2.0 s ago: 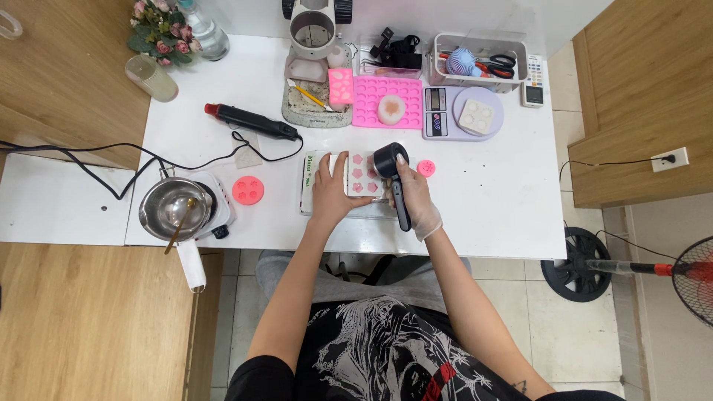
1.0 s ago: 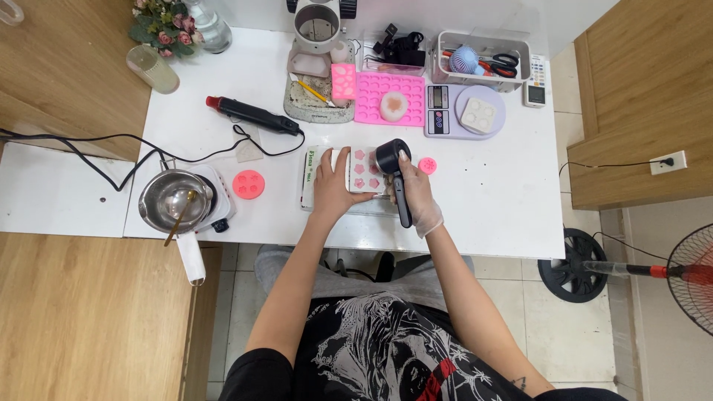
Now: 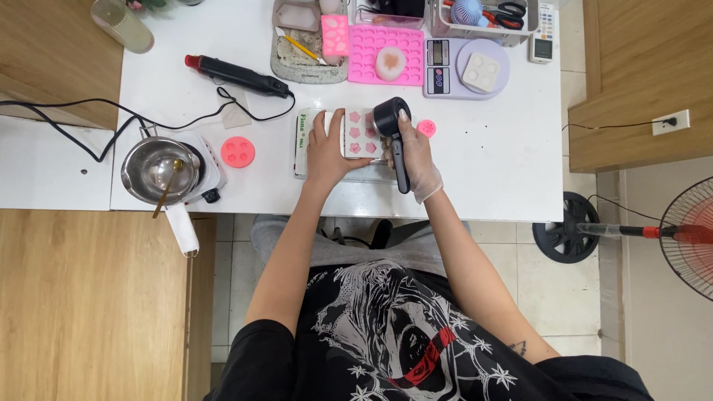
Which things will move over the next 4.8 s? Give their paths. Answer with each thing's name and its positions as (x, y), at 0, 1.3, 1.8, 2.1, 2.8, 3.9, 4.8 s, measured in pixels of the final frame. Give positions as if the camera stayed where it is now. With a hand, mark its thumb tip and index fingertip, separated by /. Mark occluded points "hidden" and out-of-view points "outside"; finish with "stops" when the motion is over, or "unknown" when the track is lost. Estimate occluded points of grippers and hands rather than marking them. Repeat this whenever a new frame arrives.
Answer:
dark handheld mini fan: (397, 140) (399, 151) (412, 172) (428, 167) (424, 167) (407, 168) (436, 157)
left hand: (369, 165)/(340, 110) (369, 163)/(338, 109) (371, 164)/(338, 103) (364, 169)/(344, 96) (370, 159)/(325, 110) (372, 153)/(351, 116) (391, 166)/(304, 108)
right hand: (405, 113)/(386, 136) (408, 123)/(391, 156) (434, 151)/(403, 172) (456, 147)/(420, 167) (449, 146)/(414, 167) (442, 150)/(393, 164) (483, 136)/(422, 159)

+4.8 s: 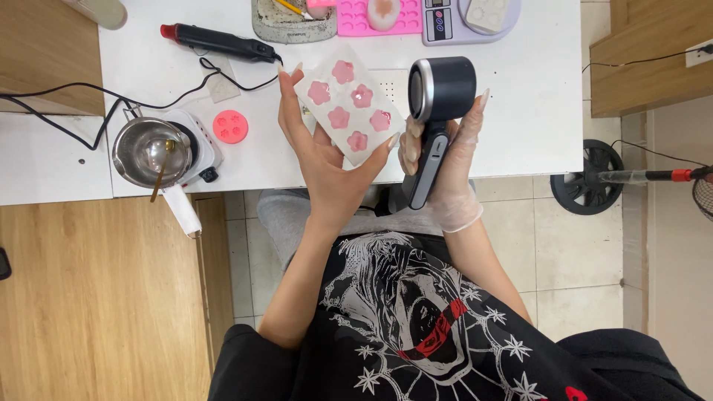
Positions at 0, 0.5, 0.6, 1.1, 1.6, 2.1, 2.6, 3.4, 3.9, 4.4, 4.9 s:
dark handheld mini fan: (438, 126) (442, 119) (441, 117) (437, 120) (432, 129) (434, 132) (436, 132) (433, 133) (430, 133) (419, 133) (406, 108)
left hand: (387, 141)/(281, 83) (396, 149)/(296, 77) (394, 145)/(297, 79) (392, 137)/(287, 82) (390, 141)/(290, 79) (387, 146)/(293, 76) (396, 158)/(308, 82) (386, 143)/(292, 83) (386, 139)/(288, 84) (387, 140)/(306, 87) (377, 128)/(330, 66)
right hand: (492, 99)/(422, 129) (497, 93)/(430, 131) (494, 90)/(429, 135) (487, 87)/(421, 132) (480, 101)/(416, 138) (482, 107)/(417, 137) (484, 105)/(416, 125) (480, 103)/(419, 130) (474, 106)/(415, 133) (449, 100)/(404, 132) (424, 71)/(393, 112)

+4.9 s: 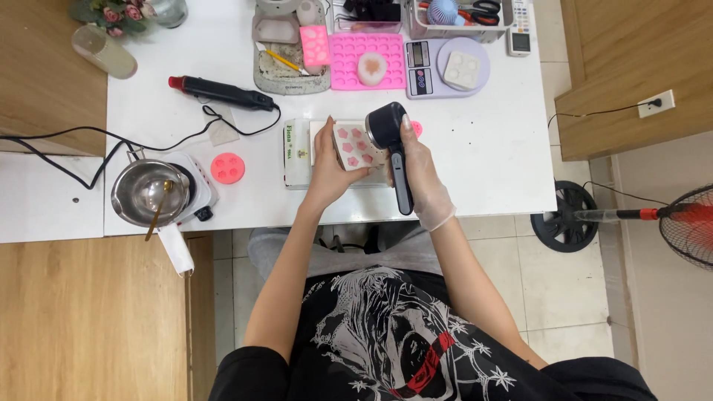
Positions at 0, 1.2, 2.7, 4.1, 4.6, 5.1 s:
white silicone mold with pink flowers: (355, 146) (353, 139) (352, 144) (267, 78) stops
dark handheld mini fan: (394, 150) (387, 135) (384, 143) (440, 138) (432, 133) (419, 131)
left hand: (369, 169)/(326, 115) (363, 175)/(330, 111) (362, 178)/(330, 115) (293, 97)/(244, 66) (288, 87)/(232, 59) (296, 99)/(238, 77)
right hand: (409, 120)/(383, 154) (401, 105)/(373, 137) (397, 112)/(376, 149) (463, 115)/(430, 141) (456, 111)/(425, 136) (441, 104)/(409, 133)

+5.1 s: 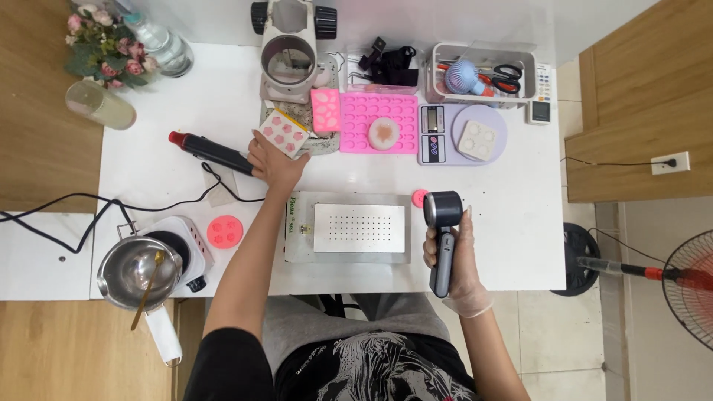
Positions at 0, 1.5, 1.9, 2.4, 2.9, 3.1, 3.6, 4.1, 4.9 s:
white silicone mold with pink flowers: (283, 134) (297, 139) stops
dark handheld mini fan: (444, 235) (516, 220) (461, 177) (446, 133) (443, 135) (444, 135) (445, 137) (442, 137) (433, 146)
left hand: (311, 158)/(250, 134) (353, 323)/(349, 302) (372, 318)/(365, 296) (365, 317)/(356, 296) (372, 313)/(364, 291) (374, 311)/(367, 289) (383, 308)/(375, 286) (390, 242)/(373, 215) (401, 167)/(382, 142)
right hand: (471, 210)/(433, 234) (513, 215)/(502, 208) (449, 187)/(450, 173) (437, 145)/(441, 132) (431, 146)/(438, 134) (431, 146)/(438, 130) (433, 148)/(438, 138) (430, 148)/(436, 136) (422, 141)/(425, 141)

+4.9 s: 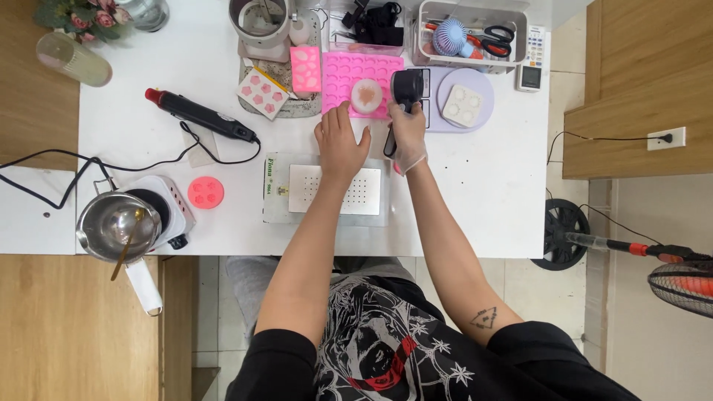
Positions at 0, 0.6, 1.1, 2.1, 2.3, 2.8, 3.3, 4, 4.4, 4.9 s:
dark handheld mini fan: (402, 109) (393, 114) stops
left hand: (367, 130)/(347, 102) (363, 133)/(346, 103) (362, 131)/(346, 104) (357, 134)/(349, 113) (356, 134)/(352, 115) (357, 136)/(347, 118) stops
right hand: (390, 103)/(395, 104) (378, 109)/(389, 108) (369, 123)/(384, 121) (371, 132)/(393, 118) (374, 131)/(383, 134) (373, 130)/(384, 132) (373, 129)/(379, 135) (375, 127)/(384, 131) stops

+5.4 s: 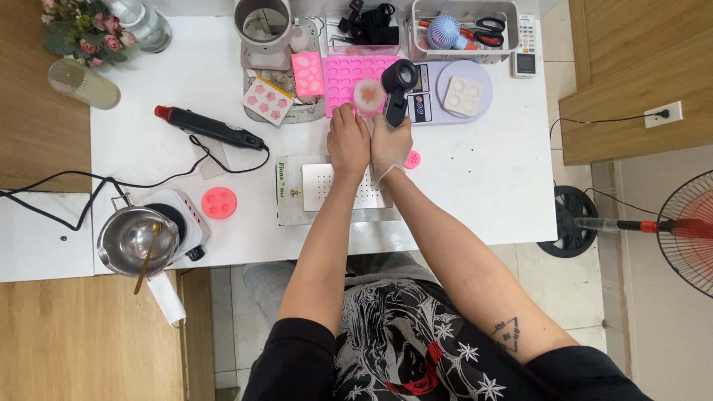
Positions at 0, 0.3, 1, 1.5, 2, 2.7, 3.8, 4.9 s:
dark handheld mini fan: (397, 98) (397, 98) (396, 98) (395, 98) (392, 98) (391, 104) (382, 99) (379, 100)
right hand: (379, 114)/(388, 119) (378, 115)/(388, 119) (378, 114)/(387, 118) (377, 115)/(387, 117) (375, 115)/(386, 119) (375, 120)/(385, 125) (364, 117)/(377, 123) (362, 117)/(375, 121)

